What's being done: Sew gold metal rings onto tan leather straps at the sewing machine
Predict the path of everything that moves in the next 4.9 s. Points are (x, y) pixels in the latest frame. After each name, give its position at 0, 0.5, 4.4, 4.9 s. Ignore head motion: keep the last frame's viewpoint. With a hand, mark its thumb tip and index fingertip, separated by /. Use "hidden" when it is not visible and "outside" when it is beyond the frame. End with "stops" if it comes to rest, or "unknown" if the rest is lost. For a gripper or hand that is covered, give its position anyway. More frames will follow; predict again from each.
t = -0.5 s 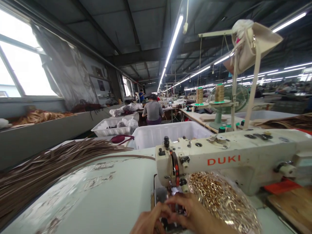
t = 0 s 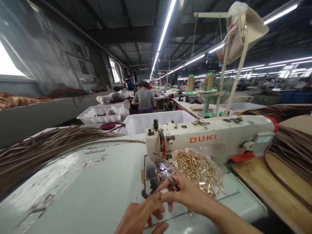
pink thread snips: (174, 183) outside hidden hidden
left hand: (164, 227)/(164, 213) outside (93, 229)/(98, 211) (154, 171)/(159, 171)
right hand: (161, 202)/(157, 195) outside (184, 198)/(175, 194) (166, 174)/(162, 173)

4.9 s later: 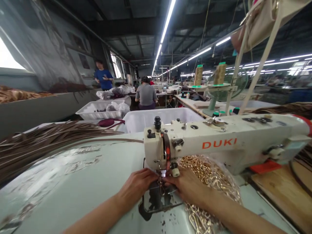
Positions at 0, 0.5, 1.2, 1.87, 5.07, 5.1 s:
tan leather strap: (119, 140) (123, 138) (120, 140) (120, 138) outside (164, 233)
left hand: (155, 180)/(161, 180) (156, 179)/(161, 176) (157, 173)/(163, 171) (156, 171)/(161, 173) (160, 211)/(164, 218) (159, 208)/(162, 215)
right hand: (170, 184)/(164, 182) (169, 181)/(169, 184) (165, 177)/(165, 170) (164, 191)/(160, 194) (166, 176)/(166, 172) (166, 177)/(166, 172)

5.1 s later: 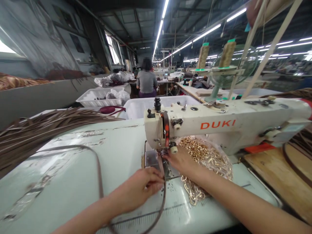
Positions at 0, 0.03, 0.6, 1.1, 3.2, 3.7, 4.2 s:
tan leather strap: (163, 198) (163, 198) (165, 193) (163, 189) (177, 203) (166, 200) (171, 197)
left hand: (159, 181)/(163, 186) (159, 179)/(161, 184) (154, 161)/(155, 164) (152, 163)/(150, 166) unknown
right hand: (165, 156)/(165, 152) (165, 156)/(165, 152) (165, 157)/(161, 155) (164, 160)/(163, 156) (180, 160)/(175, 159) (178, 159)/(173, 160) (174, 168)/(168, 167)

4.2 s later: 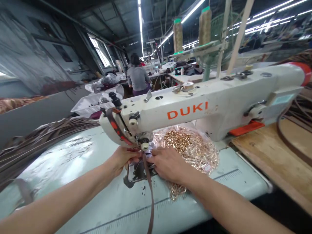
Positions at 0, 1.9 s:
left hand: (145, 155)/(141, 153) (132, 188)/(138, 172)

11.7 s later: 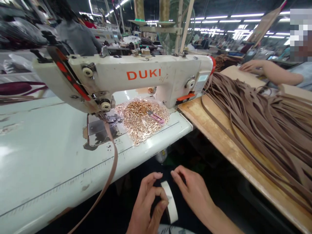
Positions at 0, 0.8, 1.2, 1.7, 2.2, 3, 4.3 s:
white tape roll: (169, 201) (165, 197) (164, 198) (162, 202) (164, 210) (157, 203) (167, 158)
left hand: (164, 198)/(166, 203) (162, 199)/(151, 170) (164, 196)/(153, 172) (160, 192)/(153, 173) (163, 197)/(156, 181) (159, 196)/(153, 181) (157, 195)/(150, 174)
right hand: (171, 174)/(175, 185) (168, 188)/(166, 190) (169, 185)/(163, 185) (166, 182)/(166, 190) (170, 190)/(160, 188) (164, 196)/(155, 193) (178, 163)/(172, 160)

